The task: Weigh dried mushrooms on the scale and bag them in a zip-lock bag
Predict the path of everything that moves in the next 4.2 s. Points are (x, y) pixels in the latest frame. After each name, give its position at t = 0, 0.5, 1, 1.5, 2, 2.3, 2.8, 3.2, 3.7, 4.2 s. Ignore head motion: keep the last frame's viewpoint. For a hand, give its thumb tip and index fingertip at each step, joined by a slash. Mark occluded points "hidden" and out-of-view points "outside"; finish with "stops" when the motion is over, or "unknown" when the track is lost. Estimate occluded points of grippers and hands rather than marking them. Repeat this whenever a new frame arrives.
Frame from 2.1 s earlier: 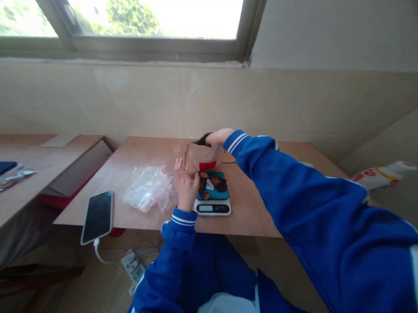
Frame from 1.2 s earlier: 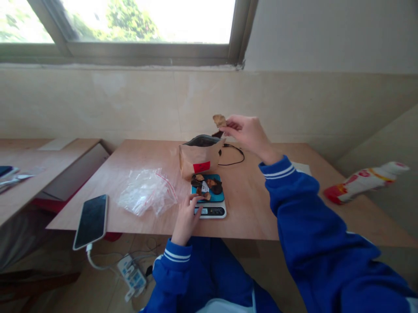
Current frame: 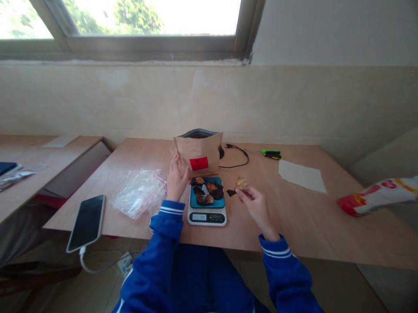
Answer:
brown paper pouch with red label: (199, 150) (202, 154) (202, 154) (183, 152) stops
tan dried mushroom piece: (242, 183) (236, 154) (233, 147) (204, 147) (213, 168) (213, 170) (256, 188) (245, 195) (244, 197) (233, 196)
left hand: (188, 166)/(182, 154) (188, 170)/(181, 151) (185, 166)/(178, 154) (168, 161)/(166, 157) (173, 176)/(168, 171) (173, 184)/(170, 181) (179, 201)/(180, 199) (180, 203)/(182, 200) (168, 202)/(169, 199) (169, 194)/(151, 191)
right hand: (236, 190)/(237, 191) (229, 158)/(230, 159) (227, 153)/(229, 156) (200, 156)/(202, 154) (213, 172)/(217, 176) (213, 175)/(216, 178) (257, 193)/(250, 197) (248, 202)/(245, 202) (247, 203)/(245, 203) (236, 203)/(234, 203)

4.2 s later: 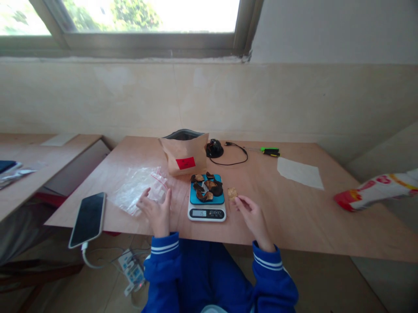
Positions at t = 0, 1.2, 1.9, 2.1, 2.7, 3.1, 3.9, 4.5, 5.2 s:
tan dried mushroom piece: (232, 193) hidden hidden hidden hidden hidden (242, 203) stops
clear zip-lock bag: (157, 190) (197, 197) (205, 191) (205, 207) (206, 207) (206, 200) (205, 200) (182, 190) (183, 191)
left hand: (168, 191)/(151, 189) (192, 197)/(186, 192) (194, 203)/(193, 181) (181, 201)/(188, 181) (201, 199)/(203, 191) (190, 191)/(194, 186) (194, 214)/(198, 192) (168, 191)/(173, 188) unknown
right hand: (234, 199)/(232, 200) (226, 203)/(222, 195) (224, 186)/(224, 189) (218, 185)/(218, 189) (210, 181)/(208, 178) (216, 194)/(214, 187) (218, 183)/(220, 186) (204, 199)/(206, 180) (206, 195)/(204, 185)

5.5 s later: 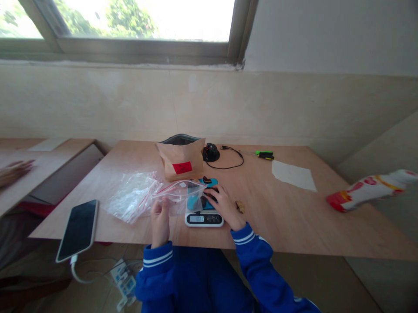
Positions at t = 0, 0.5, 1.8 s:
clear zip-lock bag: (180, 197) (186, 198) (194, 197)
bunch of dark dried mushrooms: (209, 195) (227, 179) (197, 188)
left hand: (165, 198)/(172, 198) (174, 197)/(180, 196) (178, 190)/(186, 182)
right hand: (207, 196)/(203, 192) (220, 178)/(216, 174) (191, 170)/(191, 188)

